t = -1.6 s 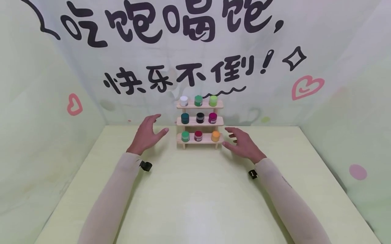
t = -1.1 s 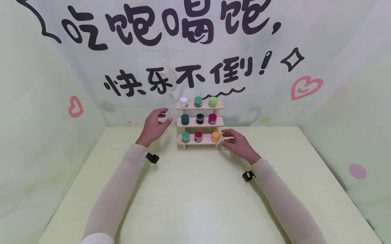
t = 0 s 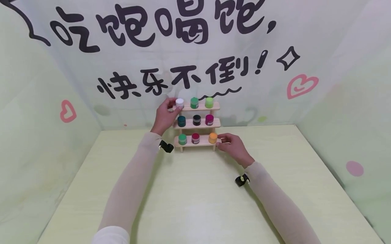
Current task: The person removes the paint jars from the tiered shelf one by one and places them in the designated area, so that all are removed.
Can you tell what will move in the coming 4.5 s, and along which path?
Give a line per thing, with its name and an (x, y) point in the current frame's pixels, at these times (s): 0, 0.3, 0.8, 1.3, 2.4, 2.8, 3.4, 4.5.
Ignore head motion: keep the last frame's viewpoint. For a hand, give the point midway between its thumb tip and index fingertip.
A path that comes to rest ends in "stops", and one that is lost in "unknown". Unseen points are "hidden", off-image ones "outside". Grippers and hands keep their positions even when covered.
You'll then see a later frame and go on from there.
white paint jar: (180, 103) (179, 103) (174, 106) (164, 114) (163, 146) (161, 149) stops
left hand: (180, 102) (180, 103) (175, 106) (165, 114) (164, 146) (162, 150) (162, 148) (168, 115)

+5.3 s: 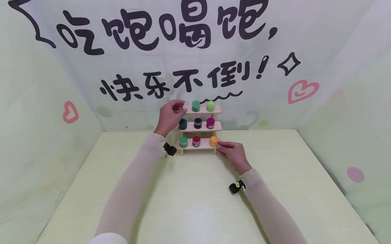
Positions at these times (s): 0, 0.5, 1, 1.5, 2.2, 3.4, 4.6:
green paint jar: (195, 106) (195, 106) (196, 106) (190, 107) (178, 116) (152, 143) (145, 154)
left hand: (185, 105) (194, 103) (197, 104) (191, 106) (178, 113) (152, 142) (145, 154)

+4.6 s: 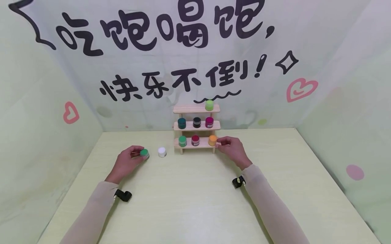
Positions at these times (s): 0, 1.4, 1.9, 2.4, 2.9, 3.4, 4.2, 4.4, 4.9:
lime green paint jar: (210, 105) (210, 105) (210, 105) (210, 105) (210, 105) (210, 105) (202, 111) (197, 115) (178, 125)
left hand: (144, 153) (151, 133) (168, 117) (186, 105) (204, 102) (211, 104) (204, 111) (198, 114) (179, 124)

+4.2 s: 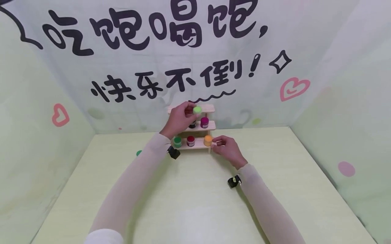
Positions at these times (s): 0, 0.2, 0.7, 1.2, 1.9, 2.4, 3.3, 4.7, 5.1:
lime green paint jar: (197, 111) (192, 115) (172, 126) (153, 136) (135, 147) (127, 154) (124, 156) stops
left hand: (199, 111) (193, 115) (174, 125) (154, 135) (136, 145) (127, 152) (125, 156) (133, 139) (151, 133)

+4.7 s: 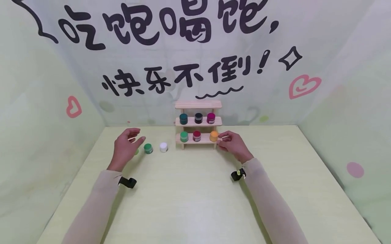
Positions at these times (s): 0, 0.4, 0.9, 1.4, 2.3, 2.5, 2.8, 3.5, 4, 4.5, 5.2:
dark teal paint jar: (183, 119) (183, 119) (183, 119) (184, 118) (179, 121) (176, 124) (173, 129) (163, 147) (161, 156) stops
left hand: (141, 133) (158, 127) (175, 121) (183, 119) (181, 122) (178, 124) (175, 130) (165, 148) (161, 158) stops

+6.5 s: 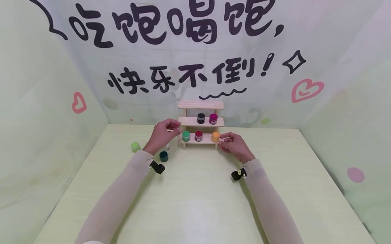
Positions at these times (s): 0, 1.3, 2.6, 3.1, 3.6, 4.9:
black paint jar: (201, 118) (201, 118) (199, 121) (193, 124) (187, 129) (159, 147)
left hand: (181, 127) (199, 119) (201, 121) (195, 125) (188, 129) (160, 147)

